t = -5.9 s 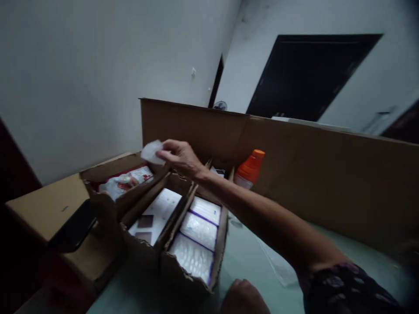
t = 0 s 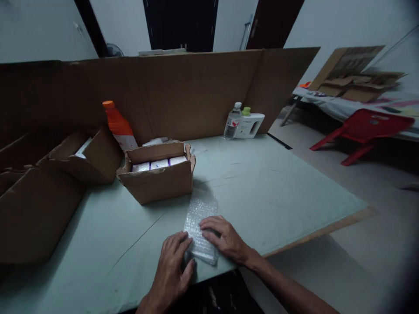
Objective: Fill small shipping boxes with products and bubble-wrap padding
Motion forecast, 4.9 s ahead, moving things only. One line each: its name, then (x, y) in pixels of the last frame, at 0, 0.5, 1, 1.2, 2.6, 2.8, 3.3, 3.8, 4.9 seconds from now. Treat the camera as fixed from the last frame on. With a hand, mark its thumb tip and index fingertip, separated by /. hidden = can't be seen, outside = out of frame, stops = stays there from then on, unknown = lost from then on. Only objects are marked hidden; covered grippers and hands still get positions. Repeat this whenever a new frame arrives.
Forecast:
cardboard box of purple-edged white packs: (159, 173) (161, 174) (165, 164) stops
long bubble-wrap sheet: (202, 227) (202, 228) (202, 228) (201, 228) (188, 237) (188, 238) (188, 242) (185, 236) (165, 162)
left hand: (189, 259)/(192, 240) (141, 202)/(127, 195) (151, 195)/(137, 187) (171, 223)/(167, 212) (180, 260)/(187, 264) (181, 260)/(187, 263) (173, 247)/(165, 227) (163, 240)/(151, 223) (130, 164)/(137, 162)
right hand: (203, 233)/(199, 232) (191, 193)/(191, 175) (197, 177)/(194, 170) (206, 200)/(206, 195) (189, 200)/(186, 194) (192, 193)/(190, 186) (191, 202)/(192, 204) (208, 208)/(204, 192) (202, 150)/(196, 150)

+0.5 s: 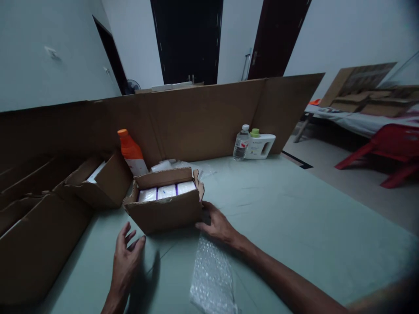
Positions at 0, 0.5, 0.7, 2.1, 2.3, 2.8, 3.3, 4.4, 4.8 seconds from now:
cardboard box of purple-edged white packs: (166, 202) (171, 191) stops
long bubble-wrap sheet: (213, 275) (213, 275) (211, 271) (195, 283) (195, 285) (195, 293) (191, 283) (169, 195) (168, 171)
left hand: (143, 234)/(130, 223) (155, 225)/(141, 214) (175, 262)/(172, 246) outside outside (177, 297)/(168, 267) (165, 286)/(152, 260) (133, 196)/(141, 193) (145, 171)/(151, 172)
right hand: (198, 224)/(198, 201) (205, 204)/(202, 195) (216, 233)/(215, 226) (196, 232)/(192, 224) (199, 223)/(197, 214) (198, 237)/(199, 239) (218, 245)/(213, 223) (209, 181)/(203, 180) (193, 166)/(193, 172)

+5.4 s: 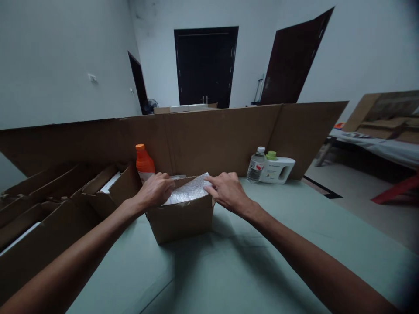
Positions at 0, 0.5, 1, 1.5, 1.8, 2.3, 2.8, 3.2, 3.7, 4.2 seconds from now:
long bubble-wrap sheet: (187, 191) (185, 199) (181, 201) (179, 197) (179, 197) (172, 200) (171, 204) (173, 203) (172, 203) (178, 199)
left hand: (169, 188)/(171, 192) (169, 202)/(173, 201) (163, 198)/(166, 199) (141, 205)/(144, 199) (144, 225)/(143, 217) (154, 216)/(150, 199) (154, 223)/(156, 218) (155, 224)/(157, 218) (152, 221)/(154, 210) (158, 222)/(149, 210)
right hand: (205, 186)/(203, 182) (193, 192)/(194, 196) (197, 194)/(210, 204) (226, 188)/(220, 190) (224, 210)/(221, 208) (180, 201)/(173, 202) (175, 210)/(170, 205) (172, 209)/(171, 210) (193, 199)/(188, 201) (209, 220)/(212, 199)

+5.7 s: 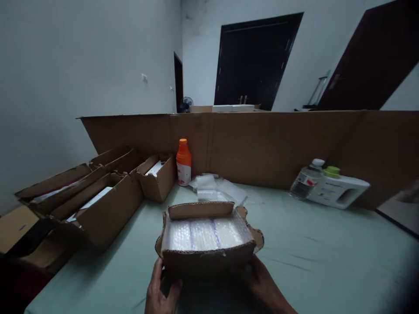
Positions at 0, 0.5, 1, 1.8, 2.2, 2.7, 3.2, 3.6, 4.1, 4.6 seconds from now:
cardboard box of purple-edged white packs: (207, 244) (126, 228) (121, 214) stops
long bubble-wrap sheet: (206, 234) (120, 220) (117, 208) stops
left hand: (175, 271)/(165, 253) (124, 272)/(107, 259) (133, 273)/(123, 260) (137, 300)/(142, 287) (134, 300)/(140, 289) (140, 289)/(137, 287) (141, 303)/(136, 298) (142, 305)/(138, 295) stops
right hand: (231, 264)/(228, 244) (156, 235)/(159, 214) (145, 254)/(145, 237) (146, 307)/(148, 290) (156, 308)/(151, 286) (205, 301)/(199, 278) outside/(213, 297) outside/(216, 304) outside/(218, 309) outside/(217, 310)

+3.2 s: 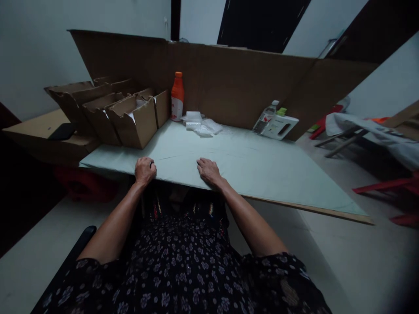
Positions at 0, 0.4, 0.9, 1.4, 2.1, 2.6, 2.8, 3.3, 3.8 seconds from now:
long bubble-wrap sheet: (135, 109) (135, 109) (135, 109) (135, 109) (135, 109) (135, 109) (138, 116) (193, 114) (193, 119)
left hand: (156, 162)/(153, 162) (158, 163)/(154, 161) (158, 163)/(155, 161) (158, 163)/(155, 161) (173, 152)/(175, 152) (172, 144)/(174, 144) (172, 145)/(173, 143) (174, 143)/(177, 143) (178, 141)/(180, 140)
right hand: (198, 166)/(196, 163) (199, 168)/(197, 164) (199, 169)/(198, 165) (200, 167)/(198, 165) (191, 155)/(188, 151) (141, 110)/(143, 107) (141, 113)/(142, 113) (187, 83)/(191, 88) (157, 101)/(153, 105)

